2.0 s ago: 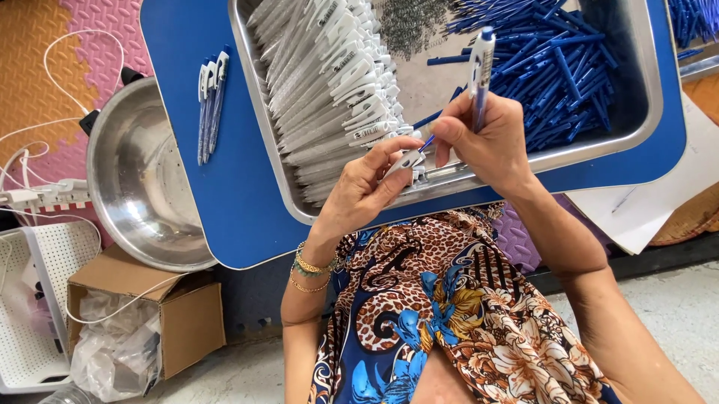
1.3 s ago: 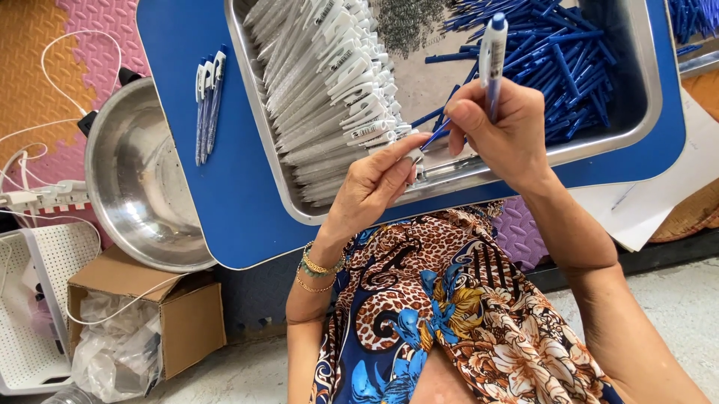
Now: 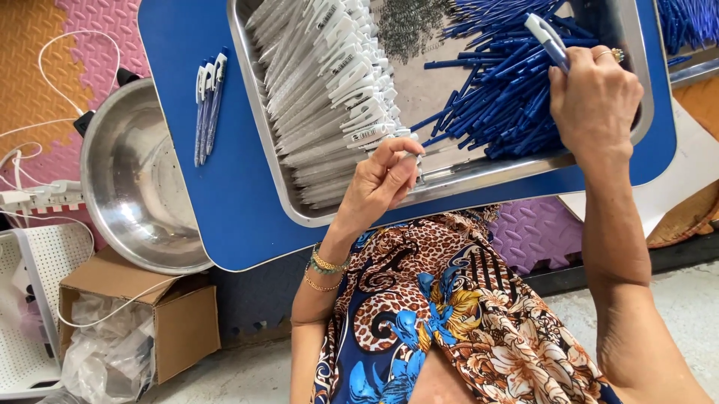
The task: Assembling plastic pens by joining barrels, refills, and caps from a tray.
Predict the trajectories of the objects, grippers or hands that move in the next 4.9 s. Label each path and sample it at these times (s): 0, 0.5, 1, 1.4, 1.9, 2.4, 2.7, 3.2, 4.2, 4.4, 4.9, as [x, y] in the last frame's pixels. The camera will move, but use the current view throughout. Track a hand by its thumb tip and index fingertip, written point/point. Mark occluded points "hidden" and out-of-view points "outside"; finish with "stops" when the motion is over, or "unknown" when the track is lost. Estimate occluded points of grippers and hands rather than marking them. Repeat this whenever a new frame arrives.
assembled blue and white pen: [552, 45] [475, 81] [440, 135] [442, 141] [460, 138] [475, 117] [477, 127] [450, 119] [436, 137] [435, 147] [438, 110]
clear pen barrel with white clip: [402, 158] [396, 158] [391, 165] [377, 172] [377, 171] [380, 175] [383, 179] [371, 182] [372, 177] stops
blue plastic plunger tube: hidden hidden [426, 155] [433, 159] [436, 165] [437, 148] [433, 145] [414, 152] hidden hidden [404, 154]
left hand: [412, 165]/[422, 150] [400, 154]/[413, 150] [401, 164]/[416, 145] [404, 167]/[407, 155] [392, 157]/[405, 164] [406, 166]/[415, 154] [410, 172]/[411, 148] [397, 176]/[396, 159] [392, 176]/[390, 155] [394, 179]/[389, 157] [390, 176]/[394, 149]
right hand: [559, 68]/[570, 57] [464, 103]/[458, 98] [421, 159]/[435, 158] [420, 167]/[420, 158] [419, 172]/[422, 161] [428, 155]/[430, 143] [426, 149]/[434, 129] [410, 151]/[409, 139] [402, 149]/[399, 144] [401, 154]/[394, 151] [410, 140]/[409, 145]

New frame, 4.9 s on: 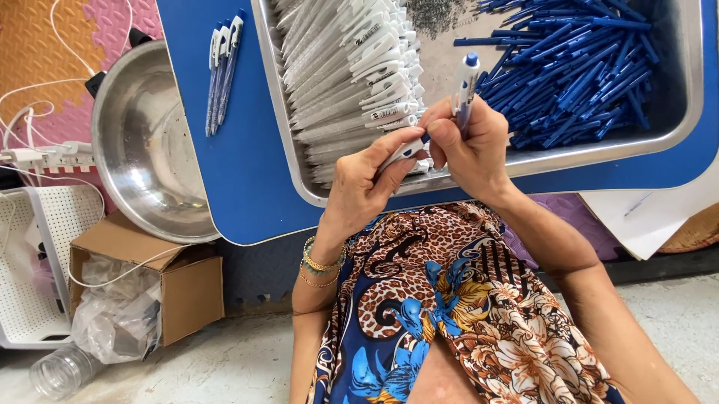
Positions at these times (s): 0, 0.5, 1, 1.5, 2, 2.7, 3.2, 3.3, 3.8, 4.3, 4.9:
assembled blue and white pen: [466, 92] [473, 98] [472, 89] [503, 63] [487, 87] [498, 76] [489, 80] [490, 79] [495, 74] [503, 76] [561, 60]
clear pen barrel with white clip: [395, 157] [400, 158] [401, 155] [399, 156] [401, 156] [399, 151] [411, 149] [413, 150] [416, 154] [412, 155] [431, 154]
blue plastic plunger tube: [426, 138] [429, 136] [433, 130] [443, 123] [438, 129] [437, 124] [444, 123] [445, 123] [452, 125] [458, 121] [491, 115]
left hand: [409, 160]/[417, 131] [400, 164]/[415, 136] [413, 174]/[417, 129] [407, 176]/[412, 132] [406, 165]/[418, 131] [412, 171]/[411, 125] [414, 166]/[426, 126] [412, 163]/[428, 128] [412, 162]/[430, 130] [408, 158]/[426, 130] [434, 170]/[451, 130]
right hand: [434, 123]/[431, 128] [435, 120]/[426, 123] [438, 129]/[434, 123] [459, 103]/[466, 109] [449, 117]/[444, 111] [448, 113]/[456, 111] [451, 113]/[454, 105] [454, 111]/[456, 105] [464, 108]/[472, 104] [467, 111]/[474, 103] [520, 90]/[521, 92]

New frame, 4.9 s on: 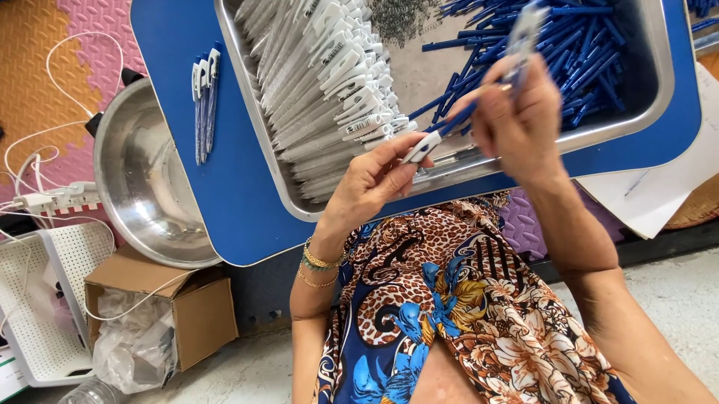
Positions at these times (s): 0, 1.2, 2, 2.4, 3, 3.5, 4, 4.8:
assembled blue and white pen: [519, 54] [467, 103] [471, 104] [495, 87] [527, 80] [539, 79] [536, 80] [543, 73]
clear pen barrel with white clip: [409, 159] [406, 145] [382, 143] [378, 140] [367, 144] [362, 146] [365, 143] [369, 132]
thin blue ink refill: hidden hidden [426, 129] [441, 117] [458, 110] [463, 109] [464, 109] [471, 100]
left hand: [414, 175]/[425, 134] [401, 148]/[413, 131] [370, 148]/[383, 134] [373, 149]/[382, 129] [370, 158]/[378, 128] [368, 163]/[371, 128] [371, 160]/[374, 126] [377, 138]/[390, 111]
right hand: [484, 88]/[486, 89] [444, 109]/[420, 119] [443, 114]/[428, 114] [456, 112]/[453, 108] [481, 95]/[480, 102] [494, 97]/[490, 102] [491, 98]/[491, 102] [499, 90]/[496, 94]

